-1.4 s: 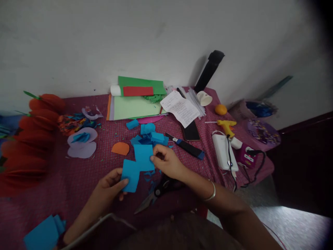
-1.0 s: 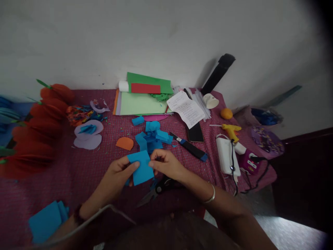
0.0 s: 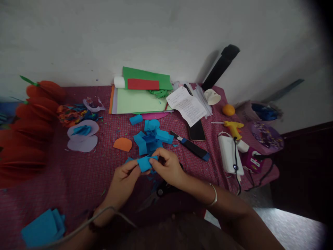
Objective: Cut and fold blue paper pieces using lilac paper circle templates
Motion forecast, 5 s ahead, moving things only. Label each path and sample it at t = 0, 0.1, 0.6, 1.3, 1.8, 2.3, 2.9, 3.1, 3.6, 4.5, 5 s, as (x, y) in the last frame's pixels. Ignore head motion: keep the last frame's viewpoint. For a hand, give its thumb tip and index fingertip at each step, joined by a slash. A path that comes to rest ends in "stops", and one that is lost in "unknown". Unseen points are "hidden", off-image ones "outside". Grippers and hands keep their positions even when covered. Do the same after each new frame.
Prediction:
folded blue paper piece: (146, 163) (146, 163) (147, 165) (144, 170) (143, 168) (146, 169) (152, 168) (150, 173) (138, 168) (139, 161) (143, 165)
left hand: (145, 166)/(149, 164) (146, 167)/(150, 164) (146, 166)/(149, 166) (145, 169)/(146, 173) (137, 164)/(133, 179) (149, 173)/(149, 177) (152, 178)/(152, 182) (147, 174)/(142, 184) (135, 158)/(130, 171) (138, 164)/(133, 183) (140, 169)/(134, 189)
right hand: (150, 160)/(152, 163) (151, 160)/(153, 163) (150, 161)/(152, 164) (148, 168)/(152, 171) (144, 167)/(151, 170) (146, 167)/(152, 170) (150, 161)/(154, 166) (146, 167)/(153, 170) (148, 177)/(146, 176) (147, 176)/(148, 173) (150, 175)/(150, 177)

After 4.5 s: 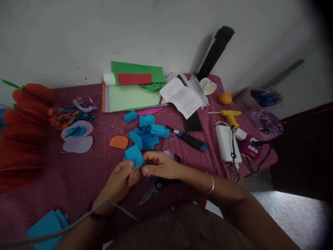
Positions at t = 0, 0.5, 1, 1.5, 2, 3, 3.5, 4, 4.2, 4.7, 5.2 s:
folded blue paper piece: (134, 157) (138, 160) (138, 159) (142, 153) (138, 153) (143, 155) (143, 156) (142, 158) (139, 158) (124, 153) (139, 160)
folded blue paper piece: hidden hidden hidden hidden hidden hidden hidden hidden hidden (162, 132) (155, 132)
left hand: (134, 161)/(130, 180) (135, 165)/(131, 184) (133, 165)/(130, 184) (138, 163)/(140, 154) (139, 167)/(139, 158) (142, 168)/(140, 159) (139, 162)/(139, 162) (139, 164)/(138, 166) (136, 163)/(134, 167) (125, 158)/(122, 162) (135, 163)/(133, 163)
right hand: (142, 171)/(144, 168) (144, 170)/(146, 172) (144, 169)/(145, 173) (142, 165)/(147, 168) (142, 165)/(145, 168) (139, 166)/(142, 167) (139, 169)/(143, 168) (147, 157)/(149, 141) (151, 157)/(148, 153) (158, 134)/(159, 136) (147, 161)/(142, 148)

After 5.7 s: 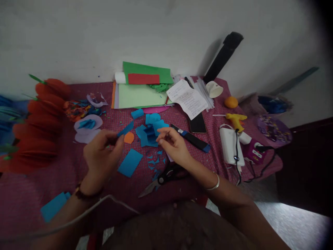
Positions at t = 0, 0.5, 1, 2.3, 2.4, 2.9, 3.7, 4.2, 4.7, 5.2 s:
blue paper squares: (130, 162) (131, 161) (140, 155) (139, 177) stops
left hand: (125, 137)/(123, 141) (131, 168)/(129, 152) (140, 154)/(139, 153) (140, 158)/(141, 157) (143, 154)/(144, 159) (147, 152)/(146, 160) (146, 157)/(147, 159) (148, 163)/(145, 162) (149, 161)/(146, 161) (145, 159)/(143, 163)
right hand: (159, 141)/(157, 134) (149, 158)/(144, 159) (150, 161)/(148, 150) (152, 154)/(157, 152) (153, 161)/(151, 156) (154, 163)/(150, 157) (149, 153)/(150, 154) (149, 156)/(148, 154) (150, 155)/(147, 153) (150, 152)/(148, 154)

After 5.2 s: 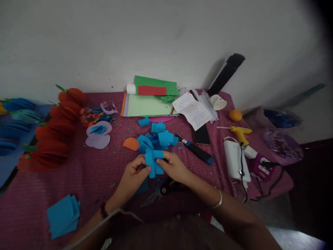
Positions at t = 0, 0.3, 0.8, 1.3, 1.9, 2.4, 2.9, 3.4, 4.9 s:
blue paper piece: (155, 162) (161, 156) (151, 157) (149, 157) (153, 161) (154, 161) (154, 162) (150, 163) (166, 137)
blue paper piece: hidden (136, 166) (148, 174) (148, 174) (148, 174) hidden hidden hidden (152, 166)
left hand: (151, 167)/(149, 171) (135, 176)/(137, 171) (148, 154)/(147, 163) (150, 156)/(152, 154) (153, 163)/(157, 157) (153, 162)/(157, 159) (153, 162)/(157, 159) (155, 164)/(155, 164) (153, 168)/(151, 158)
right hand: (155, 160)/(153, 162) (161, 153)/(157, 153) (161, 156)/(157, 150) (154, 165)/(153, 167) (158, 158)/(160, 162) (158, 158)/(160, 162) (157, 160)/(160, 154) (155, 161)/(160, 162) (168, 142)/(172, 145)

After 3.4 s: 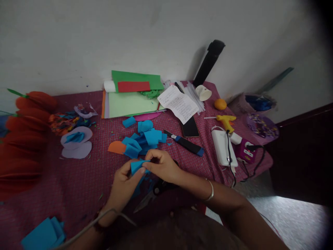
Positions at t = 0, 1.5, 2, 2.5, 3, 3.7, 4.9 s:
blue paper piece: (138, 167) (152, 136) (156, 134) stops
blue paper piece: hidden (142, 168) (143, 161) (136, 168) (133, 165) (136, 163) (141, 166)
left hand: (143, 167)/(144, 167) (143, 171)/(140, 160) (140, 169)/(141, 155) (136, 165)/(136, 153) (136, 162)/(137, 163) (130, 169)/(135, 153) (141, 167)/(144, 162)
right hand: (142, 164)/(148, 165) (154, 141)/(160, 144) (150, 154)/(145, 151) (141, 167)/(146, 169) (144, 172)/(133, 169) (140, 166)/(138, 170) (143, 163)/(144, 166)

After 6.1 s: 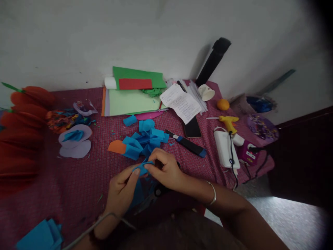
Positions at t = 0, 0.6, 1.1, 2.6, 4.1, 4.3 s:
blue paper squares: (137, 194) (137, 194) (137, 194) (137, 194) (132, 194) (127, 195)
blue paper piece: (143, 168) (142, 169) (141, 172) (139, 167) (135, 164) hidden
left hand: (142, 169)/(145, 164) (137, 170)/(142, 167) (139, 171)/(144, 170) (137, 167)/(140, 173) (134, 192)/(133, 183) (131, 197)/(128, 181)
right hand: (145, 165)/(149, 168) (147, 164)/(153, 166) (146, 170)/(144, 170) (143, 165)/(149, 167) (149, 168)/(141, 164) (153, 180)/(138, 179)

